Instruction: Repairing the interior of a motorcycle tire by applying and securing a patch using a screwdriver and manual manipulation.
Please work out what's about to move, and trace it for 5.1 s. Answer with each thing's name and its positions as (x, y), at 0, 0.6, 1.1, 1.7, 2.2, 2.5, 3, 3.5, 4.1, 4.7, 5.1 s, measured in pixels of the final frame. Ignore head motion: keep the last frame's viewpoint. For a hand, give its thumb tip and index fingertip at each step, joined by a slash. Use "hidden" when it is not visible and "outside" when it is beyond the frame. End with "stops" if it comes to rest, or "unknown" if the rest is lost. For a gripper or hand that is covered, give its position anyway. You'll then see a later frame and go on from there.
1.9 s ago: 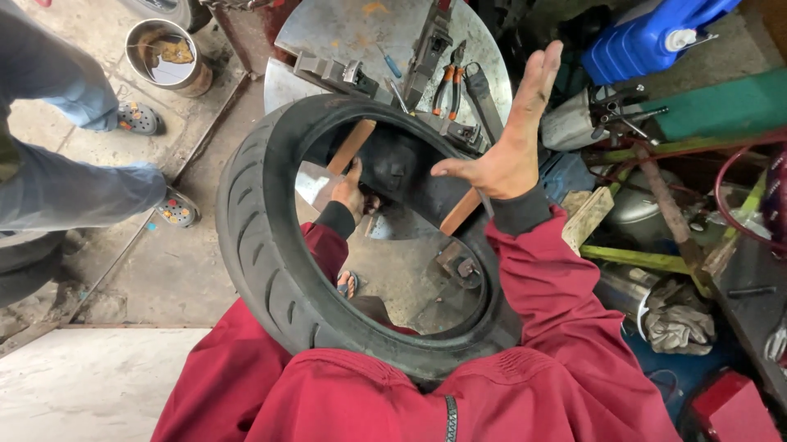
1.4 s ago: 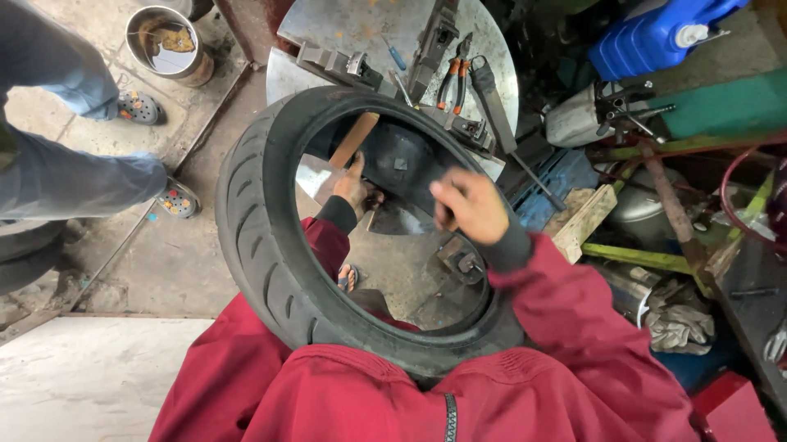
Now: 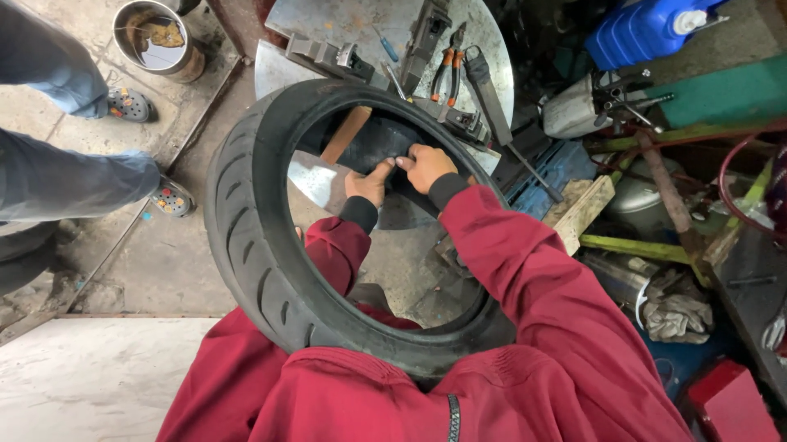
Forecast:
left hand: (397, 158)/(382, 161) (394, 154)/(382, 161) (395, 154)/(382, 160) (394, 148)/(380, 161) (394, 149)/(383, 164) (396, 151)/(378, 159) (389, 156)/(377, 161) (389, 173)/(380, 174) (388, 175)/(382, 177) (387, 168)/(375, 167) (386, 167)/(379, 170)
right hand: (398, 160)/(410, 167) (399, 154)/(412, 168) (397, 155)/(409, 161) (400, 148)/(406, 167) (398, 145)/(404, 166) (398, 157)/(412, 168) (394, 165)/(410, 168) (393, 171)/(408, 168) (391, 177)/(408, 177) (391, 171)/(409, 173) (391, 168)/(408, 171)

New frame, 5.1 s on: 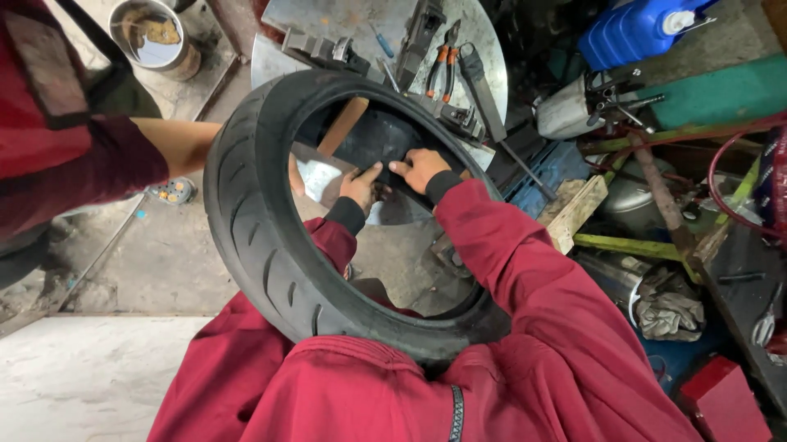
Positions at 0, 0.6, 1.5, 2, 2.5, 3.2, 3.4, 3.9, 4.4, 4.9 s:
left hand: (384, 164)/(376, 167) (387, 159)/(380, 166) (397, 142)/(376, 167) (385, 163)/(379, 171) (392, 161)/(364, 160) (387, 168)/(375, 166) (384, 167)/(375, 163) (384, 169)/(381, 162) (379, 173)/(373, 173) (397, 146)/(371, 156)
right hand: (389, 165)/(406, 168) (390, 156)/(408, 164) (392, 142)/(400, 174) (388, 162)/(410, 171) (390, 169)/(409, 167) (392, 171)/(408, 166) (391, 168)/(407, 167) (419, 149)/(402, 147) (412, 179)/(392, 181) (396, 149)/(405, 158)

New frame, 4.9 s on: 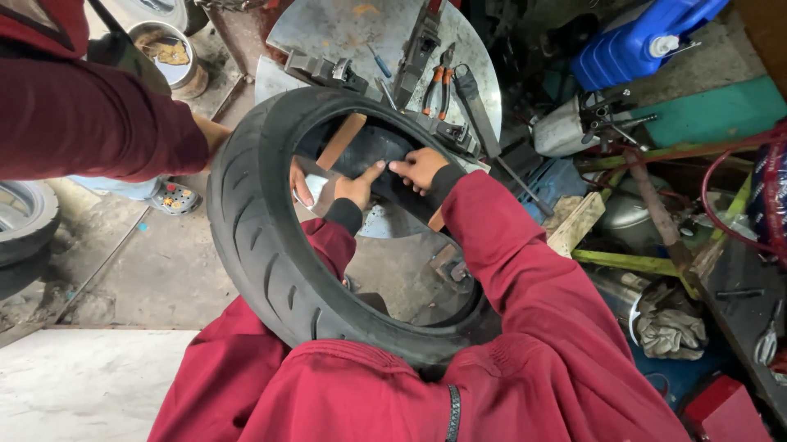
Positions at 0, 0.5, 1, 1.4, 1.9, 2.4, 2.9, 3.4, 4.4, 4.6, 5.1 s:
left hand: (391, 162)/(367, 171) (387, 166)/(371, 171) (393, 157)/(367, 168) (395, 165)/(372, 172) (393, 168)/(368, 163) (390, 163)/(369, 163) (391, 163)/(372, 162) (392, 161)/(369, 161) (391, 162)/(370, 160) (390, 166)/(371, 163) (381, 181)/(357, 164)

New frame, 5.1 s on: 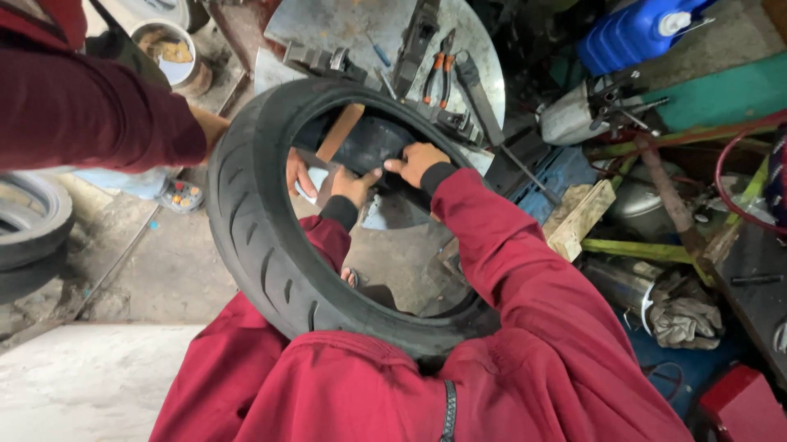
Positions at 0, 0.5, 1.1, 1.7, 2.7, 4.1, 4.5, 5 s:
left hand: (383, 173)/(360, 156) (379, 171)/(358, 156) (383, 168)/(364, 157) (384, 165)/(367, 166) (382, 176)/(374, 169) (380, 168)/(371, 168) stops
right hand: (383, 164)/(406, 169) (385, 163)/(408, 167) (388, 172)/(405, 163) (385, 163)/(402, 173) (385, 164)/(403, 167) (385, 167)/(399, 169) (388, 170)/(401, 169) (400, 171)/(405, 173)

